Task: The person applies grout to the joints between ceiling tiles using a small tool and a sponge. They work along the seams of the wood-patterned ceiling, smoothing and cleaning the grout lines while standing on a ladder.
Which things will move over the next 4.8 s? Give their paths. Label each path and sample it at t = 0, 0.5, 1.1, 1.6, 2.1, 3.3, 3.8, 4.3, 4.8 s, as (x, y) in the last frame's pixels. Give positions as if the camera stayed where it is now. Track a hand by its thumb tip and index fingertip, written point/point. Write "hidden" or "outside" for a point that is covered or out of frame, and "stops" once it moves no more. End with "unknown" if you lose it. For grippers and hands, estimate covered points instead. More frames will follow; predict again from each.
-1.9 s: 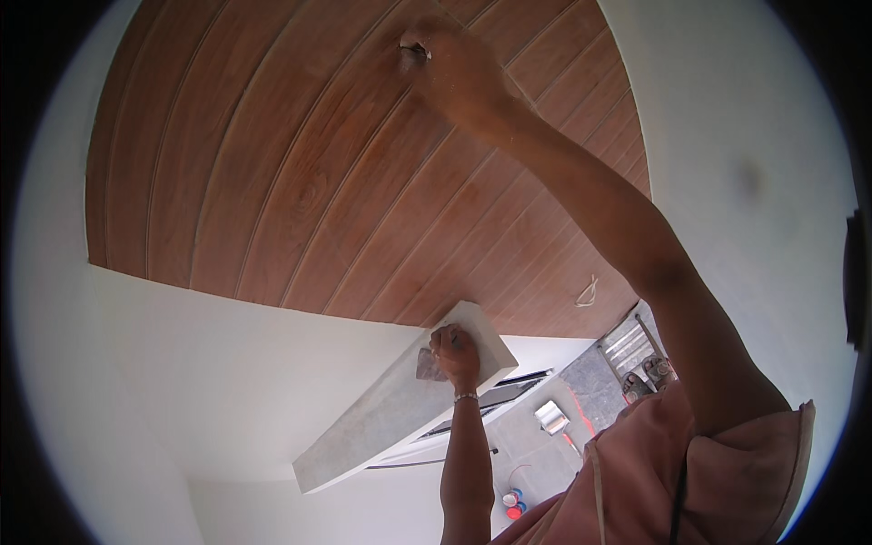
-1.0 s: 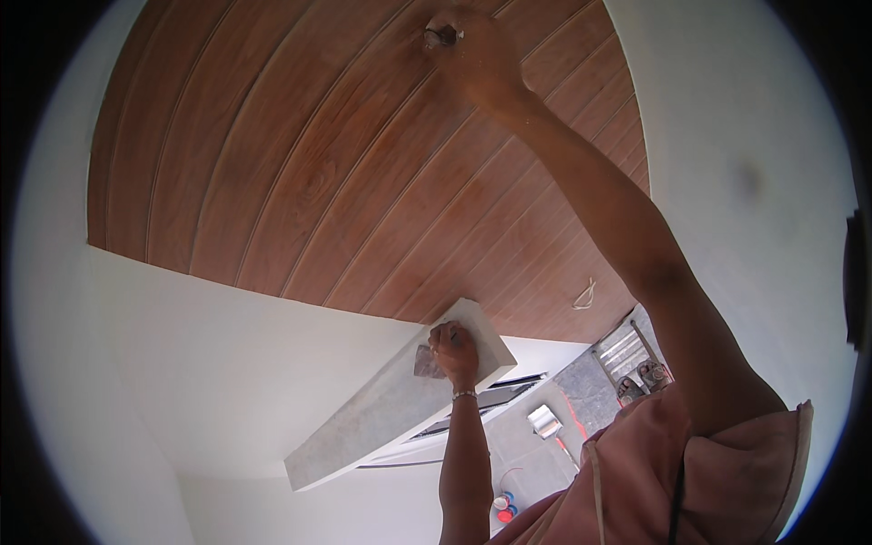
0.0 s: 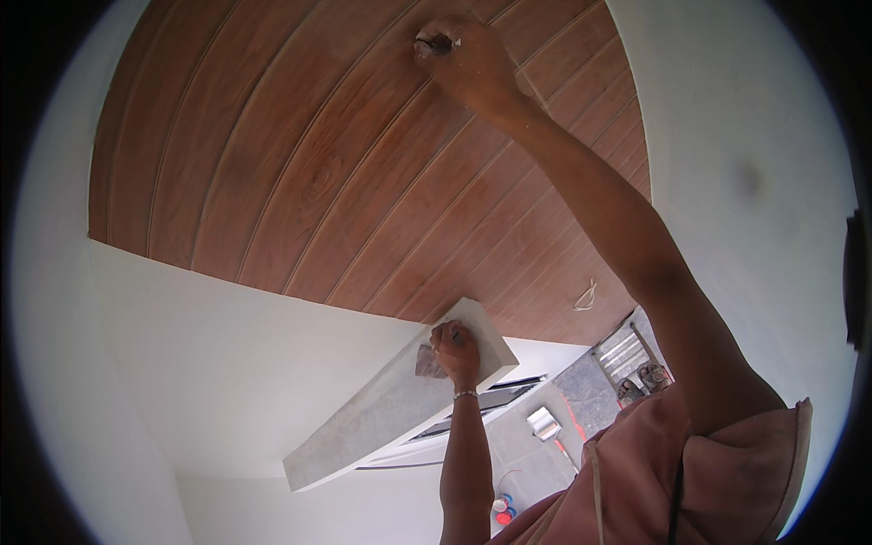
small metal scraper blade: (433, 44) (431, 46) (434, 39) (436, 37) (437, 40) (458, 37) (461, 42) (591, 255) hidden
right hand: (419, 47)/(426, 36) (419, 47)/(427, 39) (421, 45)/(427, 37) (422, 49)/(428, 39) (423, 50)/(424, 38) (440, 47)/(444, 37) (442, 46)/(442, 40) (593, 259)/(590, 254) (741, 427)/(745, 425)

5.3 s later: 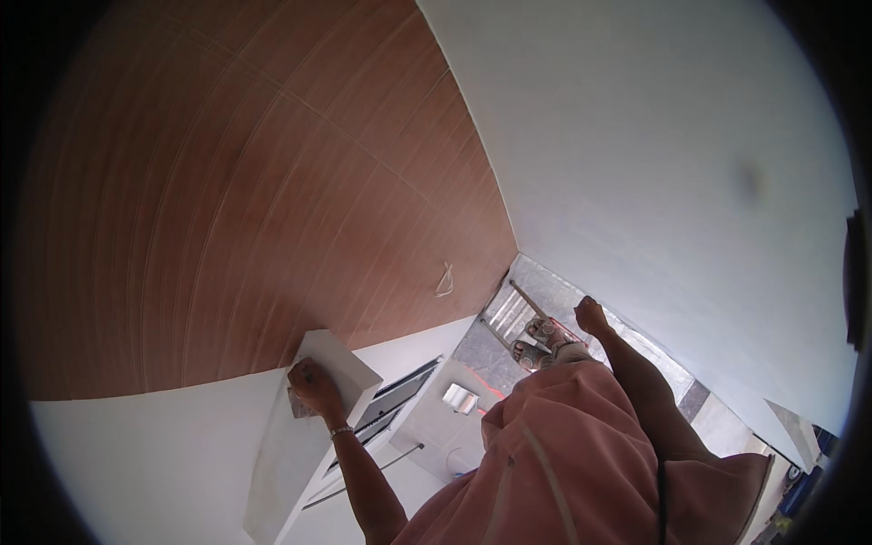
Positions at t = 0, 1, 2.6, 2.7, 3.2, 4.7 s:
right hand: (572, 312)/(579, 313) (599, 304)/(603, 307) unknown

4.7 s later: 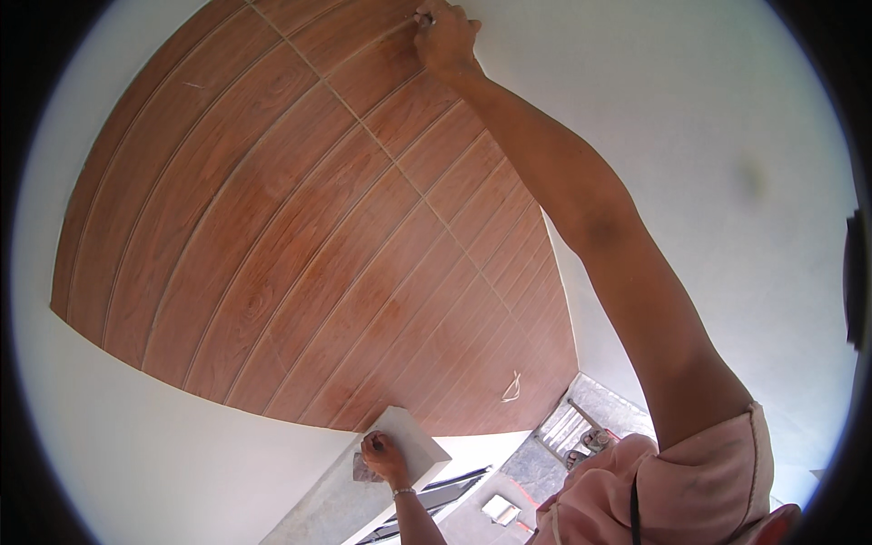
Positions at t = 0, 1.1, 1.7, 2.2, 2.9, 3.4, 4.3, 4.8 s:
small metal scraper blade: (425, 18) (424, 18) (423, 17) (425, 16) (432, 13) (343, 12) (204, 60) (197, 64)
right hand: (429, 24)/(421, 15) (426, 21)/(421, 13) (425, 21)/(419, 14) (427, 22)/(421, 13) (432, 18)/(427, 8) (329, 23)/(333, 19) (210, 49)/(212, 49) (205, 59)/(207, 52)

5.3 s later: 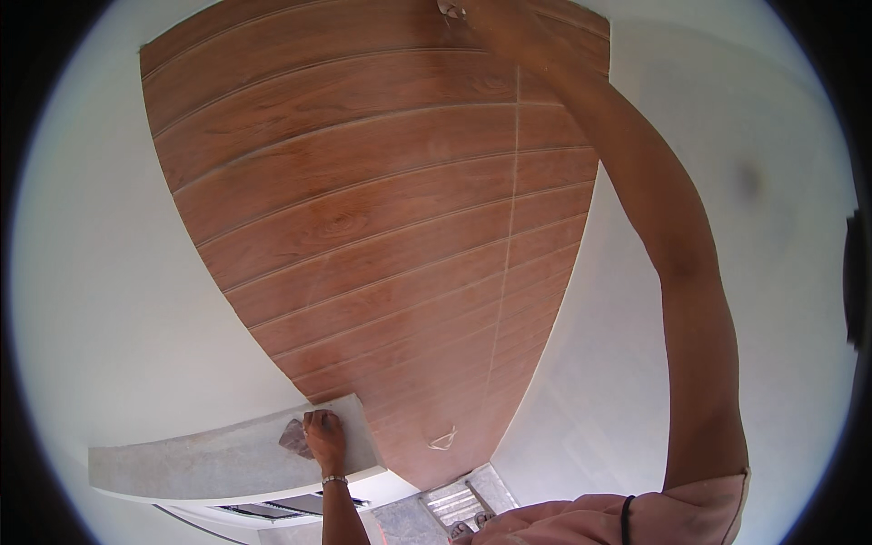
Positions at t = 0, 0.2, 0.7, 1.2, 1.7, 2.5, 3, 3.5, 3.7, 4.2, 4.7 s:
small metal scraper blade: (451, 12) (450, 12) (468, 30) (461, 32) (457, 31) (463, 26) stops
right hand: (453, 6)/(450, 2) (455, 7)/outside (458, 30)/(458, 27) (458, 31)/(455, 29) (460, 35)/(456, 27) (463, 35)/(460, 23) (470, 37)/(464, 30) (463, 40)/(459, 27) stops

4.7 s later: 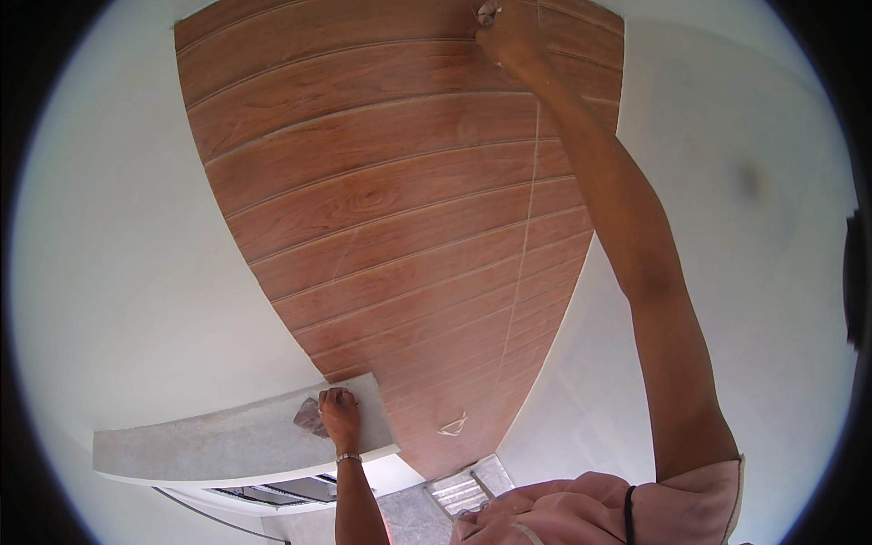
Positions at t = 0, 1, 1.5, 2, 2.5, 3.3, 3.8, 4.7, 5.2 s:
small metal scraper blade: (488, 14) (490, 12) (500, 15) (501, 31) (488, 23) (480, 14) (478, 12) hidden hidden

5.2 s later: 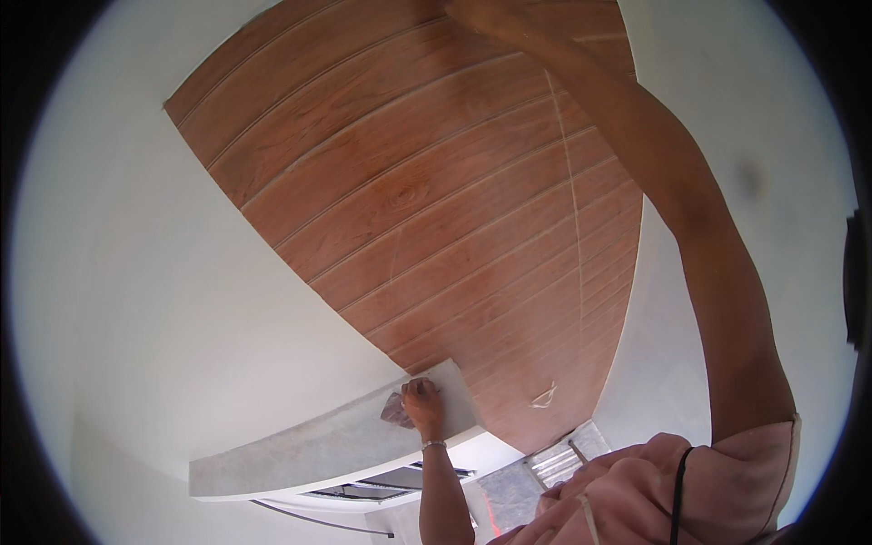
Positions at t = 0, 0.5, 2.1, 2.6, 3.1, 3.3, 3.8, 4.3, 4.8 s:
small metal scraper blade: hidden outside outside outside outside outside outside (516, 168) (534, 315)
left hand: (425, 382)/(424, 383) (426, 384)/(425, 384) (428, 387)/(425, 387) (428, 383)/(426, 383) (427, 382)/(426, 382) (426, 382)/(424, 383) (426, 383)/(425, 382) (421, 382)/(417, 381) (530, 334)/(529, 323)
right hand: (450, 1)/outside (448, 1)/outside outside outside outside outside outside (508, 141)/(506, 122) (558, 308)/(564, 306)

